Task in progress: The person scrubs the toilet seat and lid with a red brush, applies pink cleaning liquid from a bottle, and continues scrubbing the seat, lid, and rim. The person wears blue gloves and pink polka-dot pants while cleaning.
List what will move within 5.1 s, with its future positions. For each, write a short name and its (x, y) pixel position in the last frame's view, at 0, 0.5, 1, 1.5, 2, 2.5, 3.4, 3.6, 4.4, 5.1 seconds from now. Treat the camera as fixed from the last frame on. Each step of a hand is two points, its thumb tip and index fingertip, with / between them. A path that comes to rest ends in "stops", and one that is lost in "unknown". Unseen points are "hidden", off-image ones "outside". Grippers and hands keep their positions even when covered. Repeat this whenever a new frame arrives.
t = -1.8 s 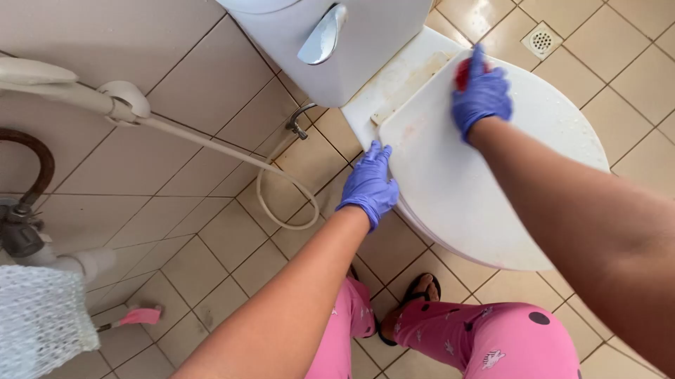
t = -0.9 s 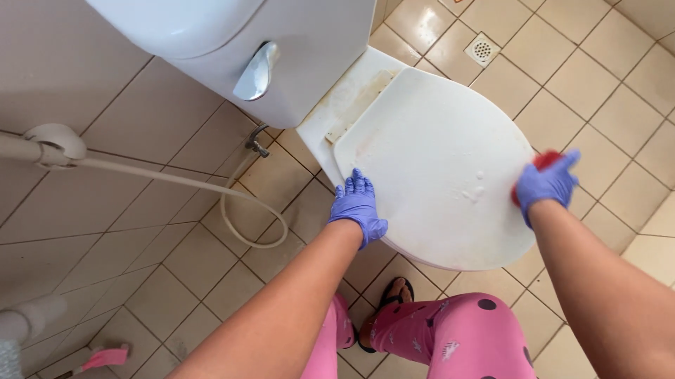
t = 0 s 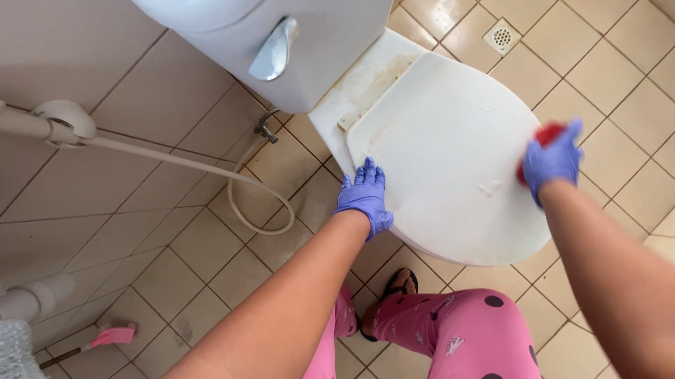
red scrub brush: (542, 147) (417, 105) (410, 32) (371, 71) (372, 68) (379, 46) (365, 55) (356, 71) (339, 82) (375, 48)
right hand: (536, 144)/(574, 119) (410, 119)/(424, 81) (399, 44)/(426, 17) (358, 69)/(374, 87) (380, 81)/(358, 61) (350, 75)/(382, 74) (349, 86)/(358, 77) (338, 95)/(345, 89) (318, 102)/(330, 75) (364, 56)/(389, 52)

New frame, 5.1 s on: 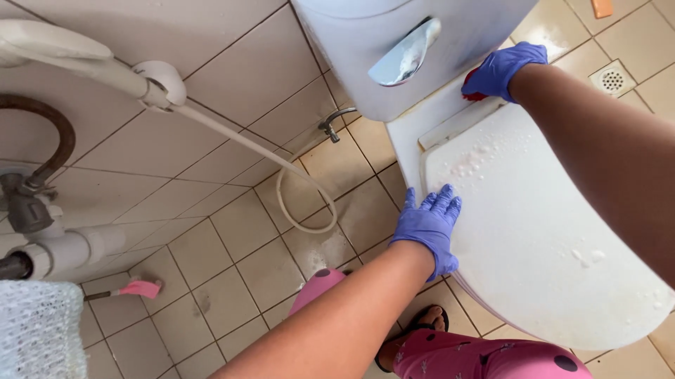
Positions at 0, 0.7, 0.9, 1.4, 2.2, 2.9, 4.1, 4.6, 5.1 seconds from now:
red scrub brush: (480, 82) (512, 69) (497, 71) (446, 95) (468, 59) (469, 73) (434, 99) (407, 113) (400, 122)
left hand: (452, 262)/(459, 199) (454, 258)/(461, 197) (456, 258)/(459, 196) (460, 261)/(458, 200) (457, 256)/(454, 189) (456, 255)/(457, 185) (453, 258)/(447, 199) (452, 256)/(447, 195) (410, 176)/(423, 154)
right hand: (465, 88)/(493, 89) (488, 56)/(505, 65) (487, 75)/(506, 78) (414, 112)/(424, 107) (442, 81)/(453, 78) (449, 76)/(470, 63) (402, 115)/(431, 95) (387, 135)/(403, 114) (369, 131)/(396, 118)

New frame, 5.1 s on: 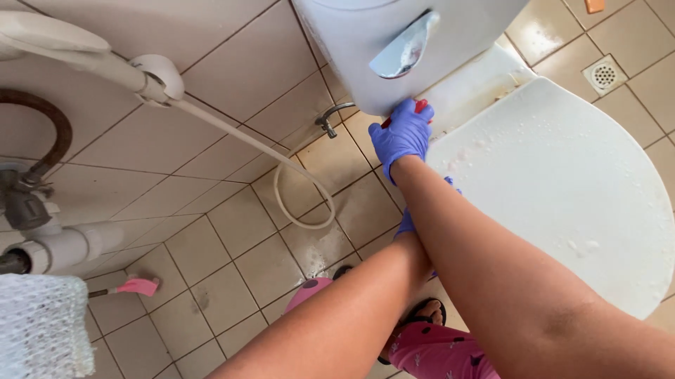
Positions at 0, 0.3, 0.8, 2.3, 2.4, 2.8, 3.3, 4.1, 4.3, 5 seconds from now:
red scrub brush: (406, 114) (466, 67) (416, 97) (427, 114) (408, 130) (601, 136) (566, 162) (581, 242) (466, 230) (448, 222)
left hand: (417, 171)/(431, 147) (462, 259)/(459, 192) (434, 251)/(447, 209) (458, 280)/(446, 224) (459, 282)/(455, 224) (446, 271)/(450, 219) (438, 285)/(435, 237) (467, 294)/(467, 239) (455, 296)/(447, 243) (441, 289)/(427, 234)
right hand: (374, 123)/(402, 110) (430, 85)/(462, 66) (386, 114)/(415, 98) (422, 110)/(429, 106) (378, 158)/(403, 130) (556, 159)/(598, 114) (535, 193)/(554, 150) (540, 256)/(584, 220) (454, 267)/(449, 219) (451, 260)/(431, 219)

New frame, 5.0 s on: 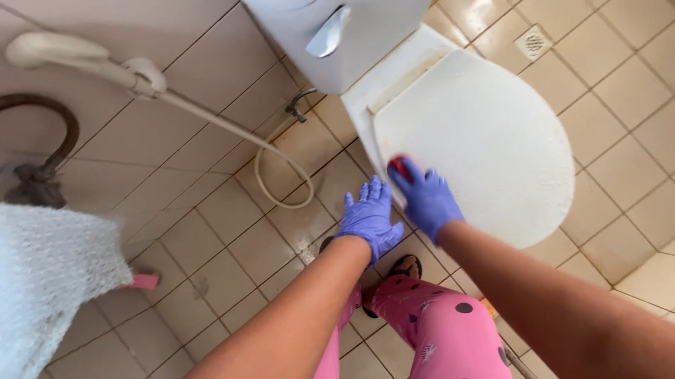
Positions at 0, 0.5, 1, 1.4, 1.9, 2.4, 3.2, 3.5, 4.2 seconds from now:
red scrub brush: (404, 174) (504, 184) (415, 129) (379, 111) (471, 38) (546, 48) outside outside hidden
white bidet sprayer with hose: (82, 58) (82, 58) (82, 58) (82, 58) (82, 55) (9, 5) (329, 131) (345, 157) (344, 280)
left hand: (400, 226)/(386, 185) (398, 225)/(385, 183) (381, 217)/(363, 169) (237, 137)/(206, 108) (74, 35)/(90, 64) outside (356, 146)/(319, 161) (415, 255)/(342, 213) unknown
right hand: (411, 205)/(390, 173) (484, 210)/(501, 167) (408, 166)/(404, 120) (362, 148)/(374, 81) (413, 125)/outside (473, 130)/outside outside outside unknown

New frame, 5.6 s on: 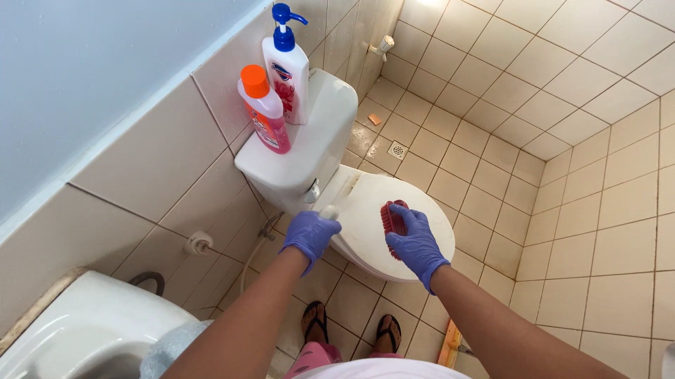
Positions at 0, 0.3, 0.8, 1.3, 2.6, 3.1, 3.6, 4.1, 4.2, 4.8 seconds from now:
red scrub brush: (394, 225) (396, 221) (413, 231) (441, 255) (409, 245) (430, 256) (404, 240) (390, 220) (388, 219) (368, 197)
white bidet sprayer with hose: (325, 218) (335, 206) (362, 221) (396, 243) (341, 245) (371, 248) (346, 236) (344, 232) (350, 227) (351, 205)
left hand: (345, 230)/(328, 226) (353, 218)/(338, 216) (376, 234)/(359, 229) (403, 260)/(389, 252) (352, 260)/(341, 256) (378, 260)/(367, 255) (355, 247)/(342, 241) (362, 241)/(350, 239) (366, 237)/(354, 236) (362, 209)/(355, 213)
right hand: (387, 240)/(389, 210) (389, 235)/(392, 206) (405, 242)/(409, 215) (431, 264)/(439, 240) (402, 258)/(407, 230) (420, 267)/(427, 241) (397, 252)/(401, 225) (387, 232)/(383, 215) (386, 230)/(382, 214) (370, 209)/(364, 197)

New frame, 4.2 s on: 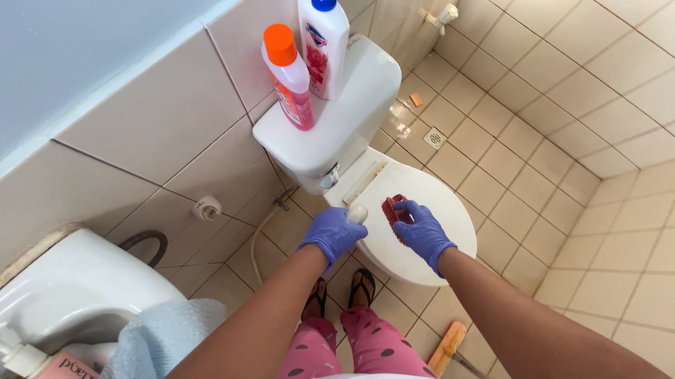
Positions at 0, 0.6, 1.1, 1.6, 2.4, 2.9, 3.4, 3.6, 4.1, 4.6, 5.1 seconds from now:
red scrub brush: (398, 216) (382, 185) (363, 167) (355, 173) (360, 173) (355, 175) (363, 169) (366, 167) (362, 163) (371, 155) (373, 150)
white bidet sprayer with hose: (353, 217) (361, 192) (358, 173) (360, 173) (362, 176) (359, 180) (350, 186) stops
left hand: (368, 232)/(356, 227) (371, 199)/(364, 200) (363, 178)/(360, 182) (365, 177)/(362, 180) (368, 179)/(364, 183) (365, 185)/(359, 180) (355, 189)/(348, 181) (353, 188)/(346, 184) (353, 191)/(350, 192) stops
right hand: (392, 228)/(392, 209) (382, 199)/(378, 184) (358, 171)/(361, 167) (353, 169)/(360, 169) (355, 172)/(364, 173) (352, 178)/(355, 179) (352, 194)/(356, 188) (363, 185)/(361, 174) (354, 174)/(359, 171) (366, 170)/(368, 162) (369, 161)/(371, 156)

